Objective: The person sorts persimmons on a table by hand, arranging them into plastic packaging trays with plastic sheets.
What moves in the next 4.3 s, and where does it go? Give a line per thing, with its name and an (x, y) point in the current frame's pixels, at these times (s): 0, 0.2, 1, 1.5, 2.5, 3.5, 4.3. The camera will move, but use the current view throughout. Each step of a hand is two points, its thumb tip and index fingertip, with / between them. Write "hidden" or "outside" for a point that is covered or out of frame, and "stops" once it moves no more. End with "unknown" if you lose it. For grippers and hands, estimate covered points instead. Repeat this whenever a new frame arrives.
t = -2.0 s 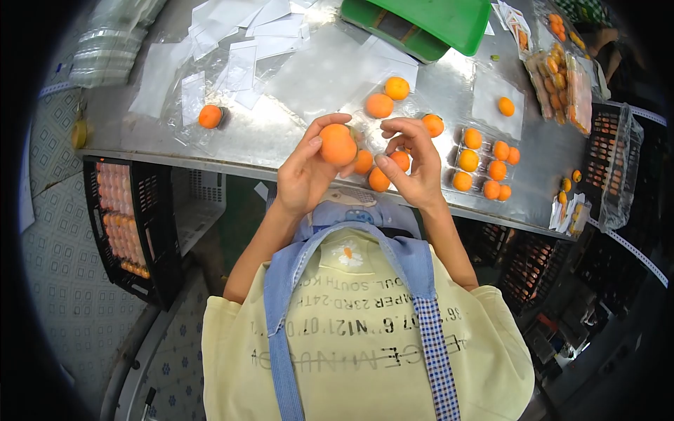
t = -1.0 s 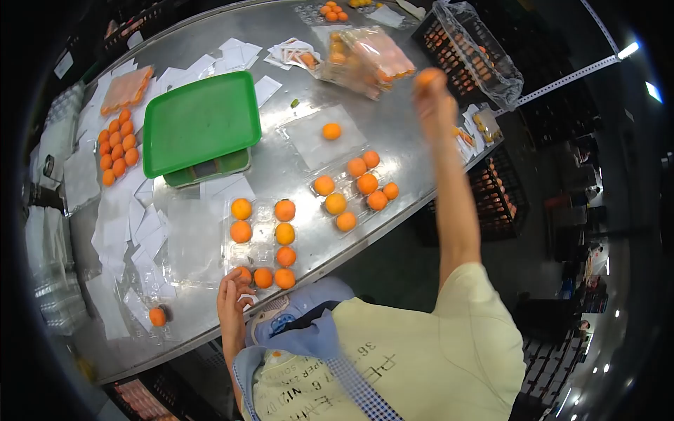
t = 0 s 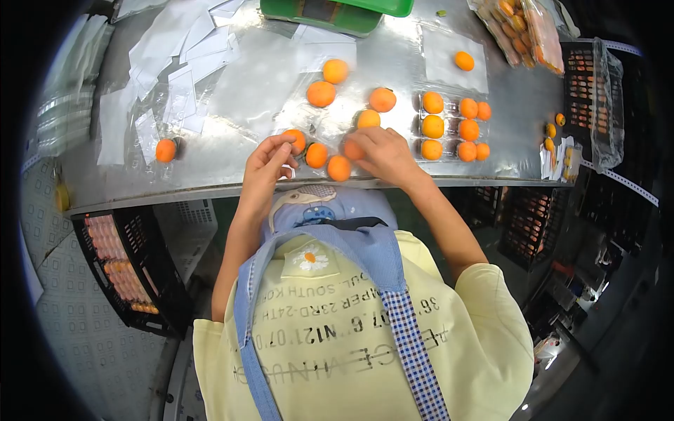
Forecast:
orange persimmon: (354, 148) (360, 144) (340, 157) (531, 107) hidden hidden hidden
orange persimmon: (294, 141) (294, 141) (294, 141) (294, 141) (294, 141) (304, 151) (263, 141)
left hand: (287, 145)/(296, 139) (301, 150)/(309, 142) (337, 178)/(330, 144) (326, 161)/(325, 145) (285, 183)/(279, 176) (294, 166)/(279, 145) (242, 179)/(210, 141)
right hand: (362, 161)/(354, 136) (359, 164)/(361, 123) (332, 172)/(321, 143) (545, 103)/(531, 102) (311, 140)/(299, 122) (317, 154)/(299, 117) (251, 171)/(235, 124)

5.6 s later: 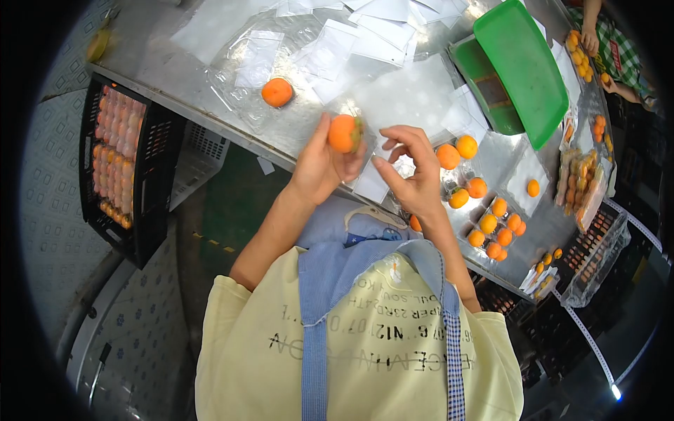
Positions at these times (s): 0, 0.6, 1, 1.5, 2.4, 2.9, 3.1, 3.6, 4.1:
orange persimmon: (344, 134) (377, 136) (379, 143) (351, 140) (302, 74) (297, 71) (298, 71) stops
left hand: (322, 112)/(365, 128) (351, 124)/(381, 145) (369, 147)/(369, 121) (358, 156)/(353, 110) (316, 148)/(303, 129) (315, 144)/(307, 135) (315, 144)/(307, 136) (339, 146)/(340, 136) (394, 188)/(402, 182)
right hand: (378, 160)/(385, 132) (392, 133)/(381, 126) (403, 132)/(377, 137) (357, 156)/(366, 122) (305, 86)/(301, 59) (298, 75)/(297, 61) (304, 78)/(301, 57) (420, 207)/(433, 189) (416, 213)/(430, 194)

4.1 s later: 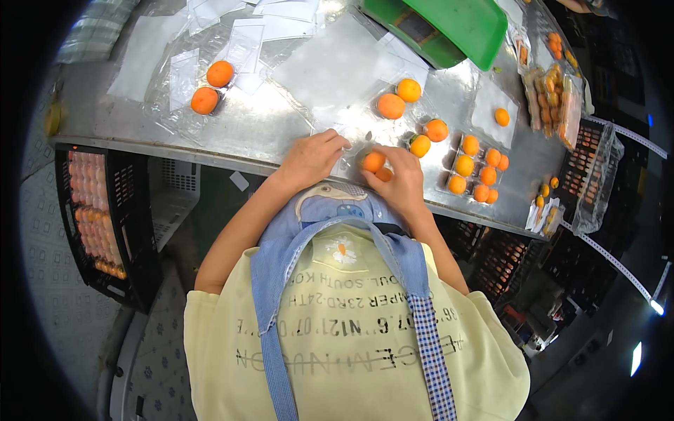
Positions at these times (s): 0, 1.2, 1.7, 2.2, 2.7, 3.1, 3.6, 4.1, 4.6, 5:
orange persimmon: (373, 161) (337, 134) (334, 132) (313, 151) (333, 167) (346, 193) (395, 200) (441, 206) (480, 113) (488, 118)
orange persimmon: (383, 176) (383, 176) (383, 176) (383, 176) (384, 180) (408, 178) (412, 171) (428, 184) (445, 209) (438, 204)
left hand: (340, 153)/(346, 145) (314, 113)/(348, 110) (310, 112)/(344, 112) (308, 116)/(327, 128) (349, 137)/(356, 143) (375, 170)/(377, 164) (401, 169)/(423, 168) (427, 192)/(447, 180) (451, 194)/(472, 206) (446, 187)/(466, 201)
right hand: (371, 172)/(378, 147) (349, 120)/(344, 127) (352, 118)/(344, 123) (392, 160)/(398, 141) (391, 194)/(388, 168) (406, 194)/(414, 167) (434, 215)/(448, 188) (450, 228)/(465, 205) (487, 121)/(495, 114) (494, 127)/(505, 117)

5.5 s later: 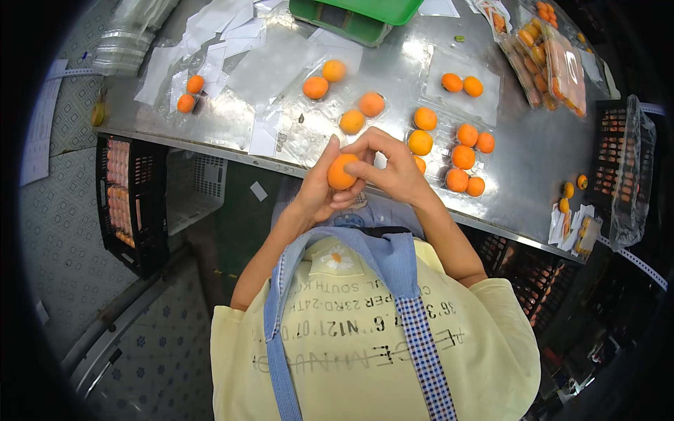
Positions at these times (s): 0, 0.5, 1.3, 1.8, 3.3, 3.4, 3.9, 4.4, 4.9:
orange persimmon: (343, 172) (348, 151) (327, 133) (314, 124) (203, 67) (199, 67) (204, 65) stops
orange persimmon: (315, 87) (315, 87) (315, 87) (315, 87) (315, 87) (315, 87) (315, 87) (313, 86) (327, 82)
left hand: (331, 135)/(365, 162) (311, 133)/(357, 131) unknown
right hand: (348, 168)/(351, 155) (353, 171)/(356, 131) (377, 148)/(387, 105) (303, 141)/(317, 99) (196, 74)/(198, 57) (194, 70)/(195, 53) (307, 100)/(306, 83) (308, 95)/(318, 78) (342, 73)/(321, 74)

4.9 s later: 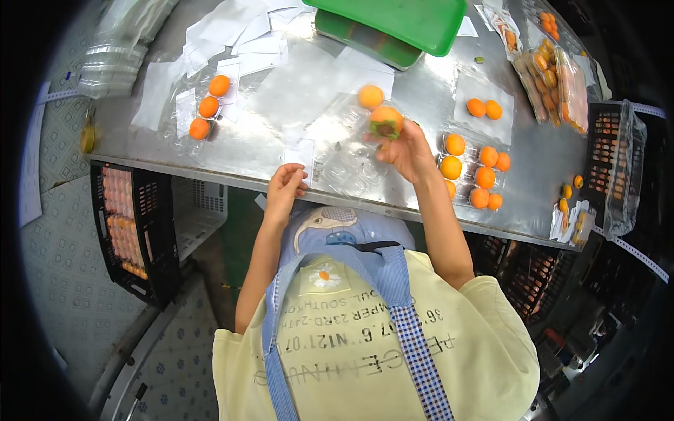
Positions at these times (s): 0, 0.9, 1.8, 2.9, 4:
orange persimmon: (385, 122) (474, 144) (440, 121) stops
yellow-orange persimmon: (371, 97) (371, 97) (367, 99) (354, 101) (328, 100)
orange persimmon: (408, 131) (408, 131) (408, 131) (396, 128) (422, 141)
clear plastic clamshell tray with sheet: (326, 121) (325, 119) (326, 120) (308, 125) (286, 132)
left hand: (301, 171)/(303, 167) (293, 145)/(285, 143) (289, 133)/(300, 136) (275, 145)/(282, 145) (249, 157)/(258, 153)
right hand: (405, 118)/(374, 111) (477, 146)/(474, 126) (400, 165)/(401, 143) (396, 141)/(402, 120) (410, 139)/(427, 120)

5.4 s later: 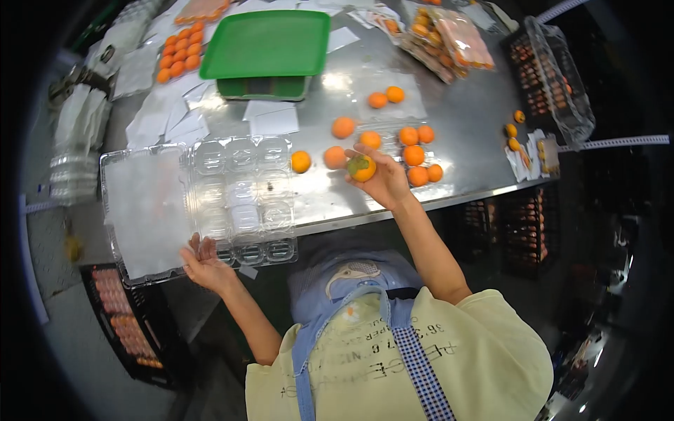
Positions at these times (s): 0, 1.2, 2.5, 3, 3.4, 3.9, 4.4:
yellow-orange persimmon: (362, 167) hidden hidden (460, 177) (460, 177) (454, 178) (458, 167)
clear plastic clamshell tray with sheet: (195, 207) (524, 92) (509, 103) stops
yellow persimmon with green calyx: (519, 117) (523, 113) (459, 95) stops
yellow persimmon: (514, 144) (514, 144) (531, 132) stops
left hand: (181, 250)/(188, 241) (522, 108)/(512, 107) (505, 96)/(492, 96) (506, 106)/(500, 98) (472, 151)/(466, 145) (399, 192)/(391, 188) (340, 165)/(326, 146)
right hand: (373, 156)/(356, 144) (518, 111)/(517, 108) (533, 131)/(539, 128) (531, 134)/(535, 130) (532, 130)/(538, 125) (467, 186)/(460, 168) (456, 175)/(457, 158)

